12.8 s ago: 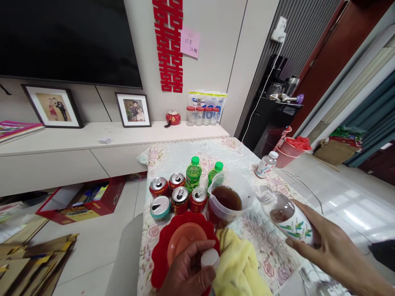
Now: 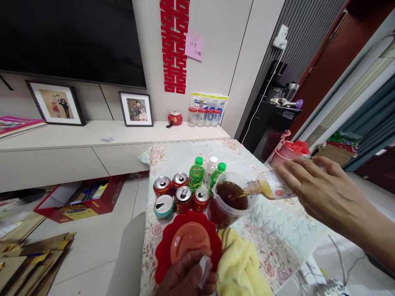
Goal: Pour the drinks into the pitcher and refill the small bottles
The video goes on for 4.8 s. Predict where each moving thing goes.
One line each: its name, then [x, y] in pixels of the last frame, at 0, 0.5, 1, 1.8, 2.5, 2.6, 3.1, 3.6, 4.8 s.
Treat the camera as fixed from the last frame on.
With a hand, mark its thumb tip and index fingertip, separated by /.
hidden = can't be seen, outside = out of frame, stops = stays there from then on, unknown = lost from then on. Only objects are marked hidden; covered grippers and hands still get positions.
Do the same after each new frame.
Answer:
clear bottle with red and white label: [276, 184] [279, 173] [283, 207] [245, 276] [238, 277] [238, 275] [274, 223] [296, 191] [228, 168]
white bottle cap: hidden hidden hidden [226, 237] [230, 241] [228, 242] [287, 198] [314, 177] [230, 164]
orange pitcher lid: [191, 246] [191, 246] [191, 246] [191, 246] [191, 246] [191, 246] [191, 246] [192, 249] [195, 254]
right hand: [301, 178]/[278, 170] [288, 174]/[265, 166] [282, 222]/[274, 194] outside/[222, 253] outside/[219, 248] outside/[219, 249] unknown

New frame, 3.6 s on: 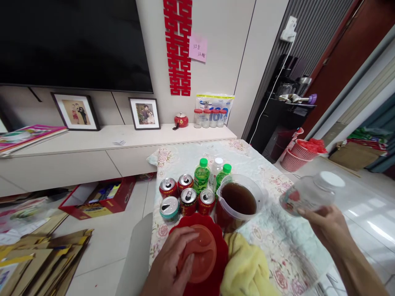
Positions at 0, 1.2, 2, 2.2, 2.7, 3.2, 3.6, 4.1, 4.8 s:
clear bottle with red and white label: [310, 196] [234, 170] stops
white bottle cap: [331, 180] [236, 165] stops
orange pitcher lid: [197, 253] [201, 258] [210, 269] [216, 269] [285, 224] [266, 198] [244, 193] [246, 195] [249, 196]
left hand: [192, 251]/[200, 236] [178, 249]/[182, 235] [189, 255]/[194, 249] [192, 264]/[199, 253] [197, 249]/[204, 239] [196, 256]/[208, 249] [196, 265]/[210, 254] [197, 267]/[211, 256] [203, 271]/[211, 258]
right hand: [295, 207]/[298, 193] [247, 184]/[247, 183] [225, 278]/[212, 266] [225, 266]/[212, 262] [279, 226]/[269, 222] [263, 196]/[261, 195] [249, 190]/[252, 195] [243, 193]/[251, 199] [244, 193]/[241, 192]

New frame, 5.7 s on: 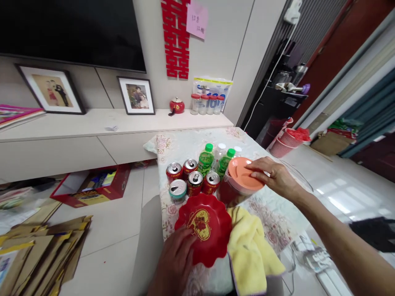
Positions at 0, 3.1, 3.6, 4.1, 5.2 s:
clear bottle with red and white label: [238, 153] [237, 152] [269, 136] [230, 221] hidden
white bottle cap: [238, 150] [238, 148] [291, 129] hidden hidden
right hand: [253, 172]/[247, 169] [232, 150]/[233, 146] [276, 134]/[278, 129] [241, 226]/[237, 224] [228, 214]/[217, 203]

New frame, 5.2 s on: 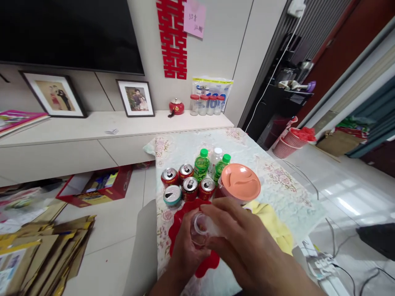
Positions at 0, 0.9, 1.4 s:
right hand: [214, 231]/[203, 219] [242, 215]/[237, 218] [247, 206]/[248, 209]

